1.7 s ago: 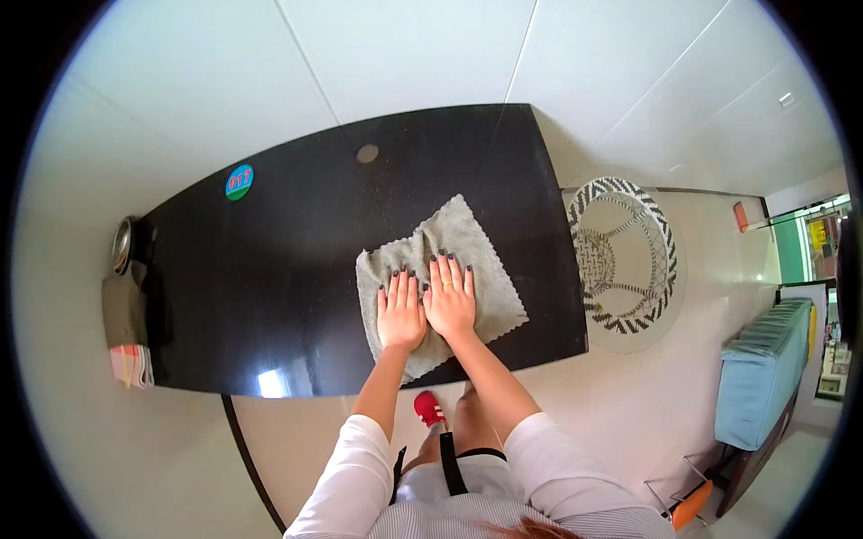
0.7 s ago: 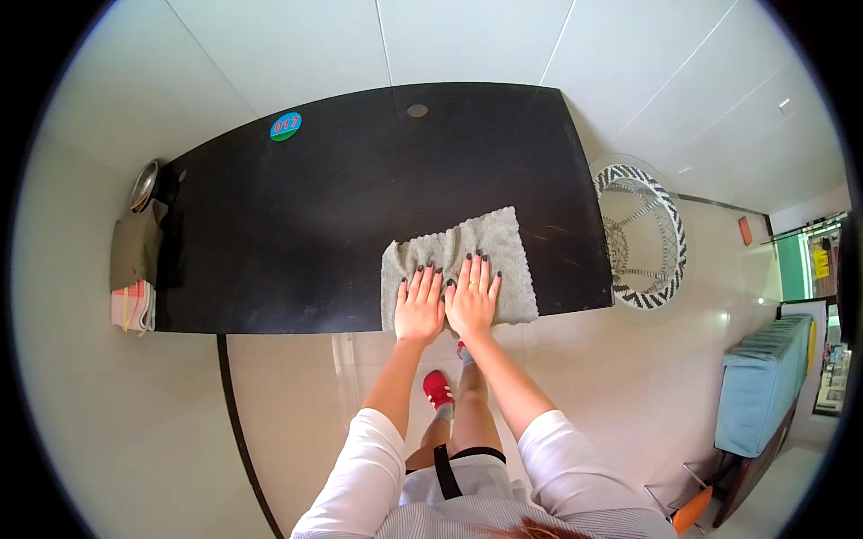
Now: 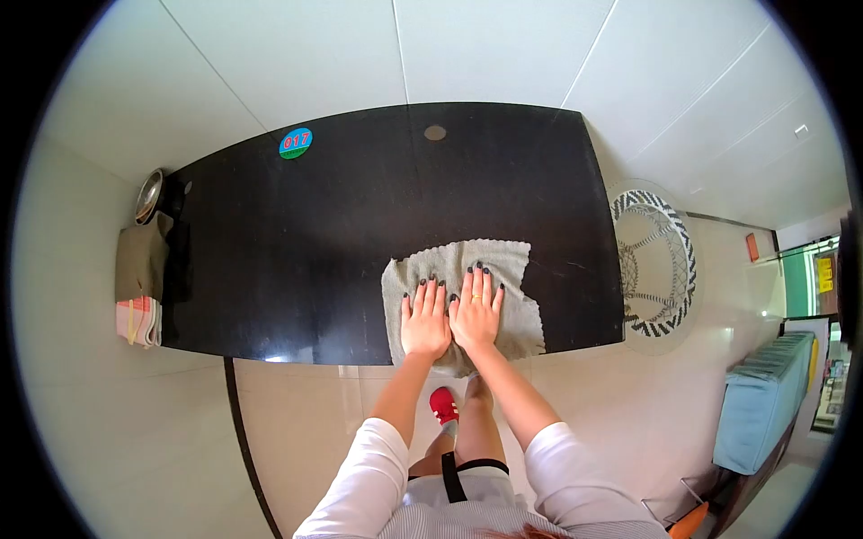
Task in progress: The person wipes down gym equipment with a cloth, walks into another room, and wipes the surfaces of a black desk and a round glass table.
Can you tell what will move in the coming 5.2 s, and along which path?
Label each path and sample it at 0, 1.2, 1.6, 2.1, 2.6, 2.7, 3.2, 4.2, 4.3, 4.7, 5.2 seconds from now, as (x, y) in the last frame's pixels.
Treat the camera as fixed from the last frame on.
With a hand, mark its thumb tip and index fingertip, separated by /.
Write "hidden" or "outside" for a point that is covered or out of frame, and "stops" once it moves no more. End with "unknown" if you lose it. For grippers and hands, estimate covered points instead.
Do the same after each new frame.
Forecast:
gray cleaning cloth: (462, 300) (443, 230) (440, 214) (438, 196) (436, 180) (436, 179) (435, 171) (435, 162) (435, 161) (433, 162) (405, 160)
right hand: (456, 300)/(471, 273) (441, 222)/(455, 199) unknown

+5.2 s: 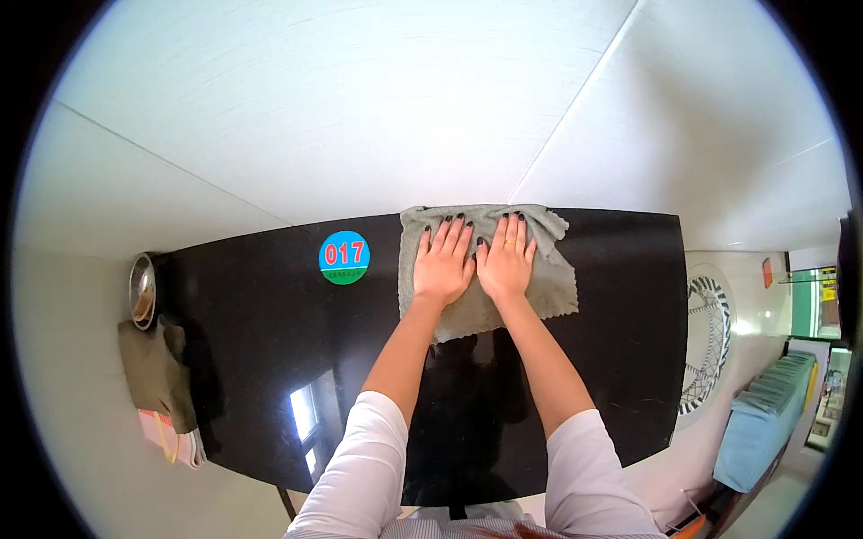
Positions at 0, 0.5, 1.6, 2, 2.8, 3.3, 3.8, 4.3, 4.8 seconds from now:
gray cleaning cloth: (485, 268) (474, 269) (480, 360) (482, 391) (481, 436) (472, 442) (460, 448) (450, 441) (433, 414)

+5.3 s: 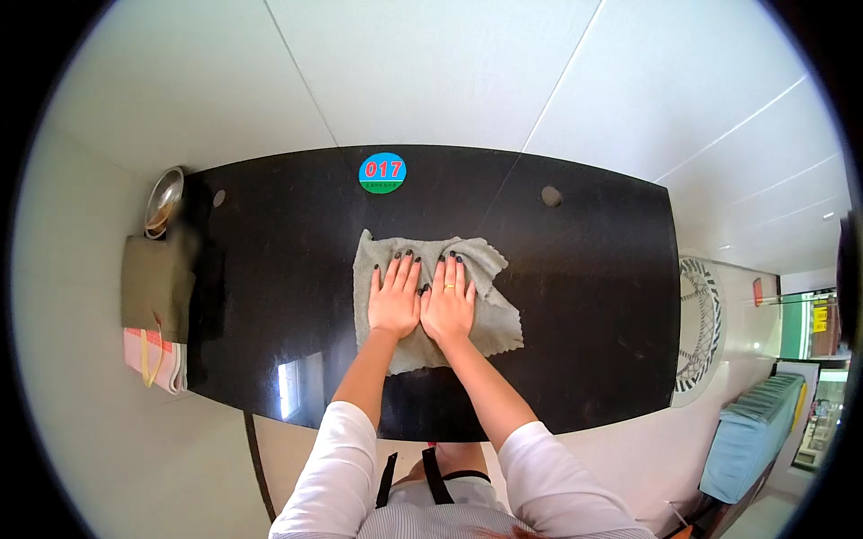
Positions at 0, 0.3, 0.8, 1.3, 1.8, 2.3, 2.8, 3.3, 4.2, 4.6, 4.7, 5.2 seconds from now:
gray cleaning cloth: (434, 302) (431, 279) (428, 258) (427, 248) (425, 238) (424, 227) (425, 218) (424, 215) (373, 209) (373, 210) (373, 216) (373, 265)

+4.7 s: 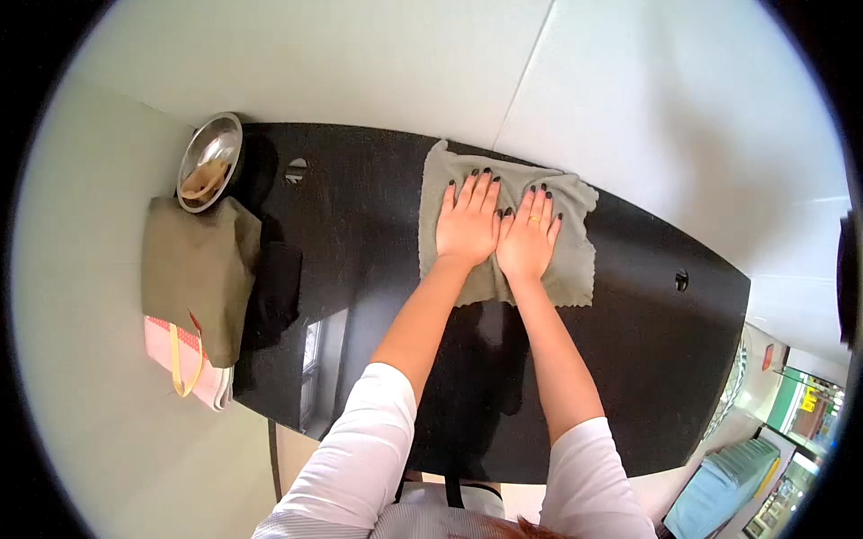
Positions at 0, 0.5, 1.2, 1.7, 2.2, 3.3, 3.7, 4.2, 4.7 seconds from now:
gray cleaning cloth: (506, 228) (497, 294) (468, 370) (455, 405) (434, 411) (394, 343) (409, 289) (423, 241) (430, 220)
right hand: (512, 215)/(533, 192) (492, 286)/(519, 261) (464, 369)/(487, 348) (450, 409)/(471, 392) (425, 418)/(451, 409) (393, 330)/(419, 309) unknown

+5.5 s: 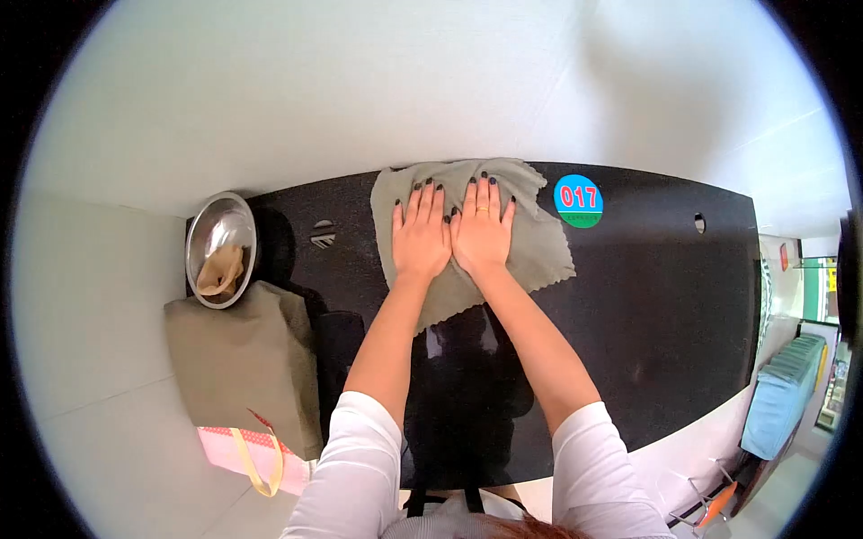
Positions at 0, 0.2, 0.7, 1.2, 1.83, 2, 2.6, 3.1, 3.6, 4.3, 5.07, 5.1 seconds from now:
gray cleaning cloth: (468, 240) (459, 239) (458, 253) (464, 322) (463, 406) (464, 399) (484, 382) (622, 374) (703, 356) (733, 335) (755, 343) (755, 342)
left hand: (444, 221)/(437, 190) (434, 218)/(425, 188) (436, 243)/(420, 213) (440, 317)/(424, 286) (446, 421)/(436, 404) (443, 421)/(433, 403) (469, 394)/(467, 373) (613, 379)/(623, 359) (692, 367)/(699, 347) (734, 342)/(741, 323) (752, 330)/(744, 331) (752, 329)/(745, 332)
right hand: (458, 214)/(474, 184) (447, 212)/(465, 182) (450, 237)/(466, 205) unknown

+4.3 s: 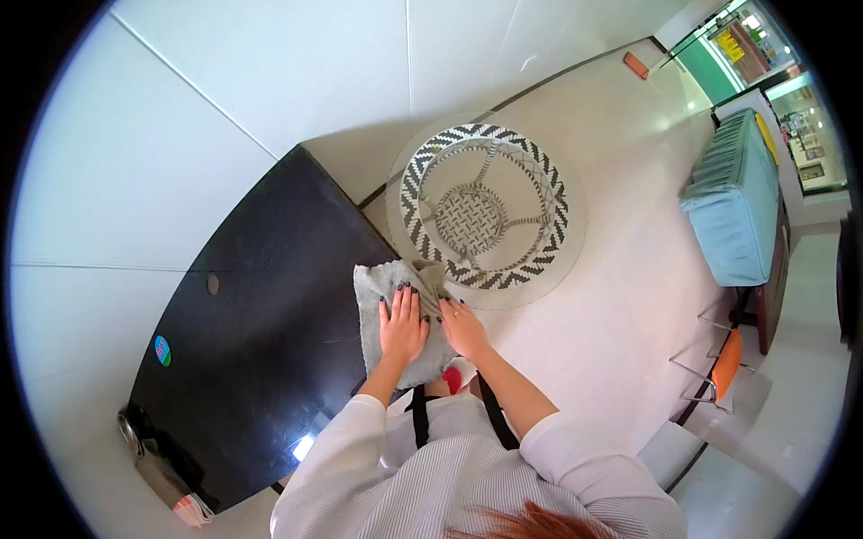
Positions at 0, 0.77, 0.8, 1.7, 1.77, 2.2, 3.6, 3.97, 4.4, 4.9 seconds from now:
gray cleaning cloth: (405, 321) (557, 249) (559, 247) (517, 265) (519, 271) (563, 237) (552, 261) (532, 263) (538, 229) (510, 236)
left hand: (424, 321)/(412, 293) (516, 249)/(511, 260) (519, 247)/(516, 259) (498, 286)/(493, 285) (499, 286)/(495, 286) (521, 273)/(519, 268) (490, 291)/(486, 290) (478, 299)/(475, 299) (470, 307)/(468, 308) (472, 308)/(469, 309)
right hand: (440, 321)/(440, 301) (581, 245)/(580, 239) (584, 241)/(583, 235) (504, 284)/(504, 267) (506, 290)/(505, 274) (551, 244)/(554, 230) (538, 271)/(542, 259) (525, 282)/(521, 269) (519, 231)/(527, 221) (497, 248)/(497, 234)

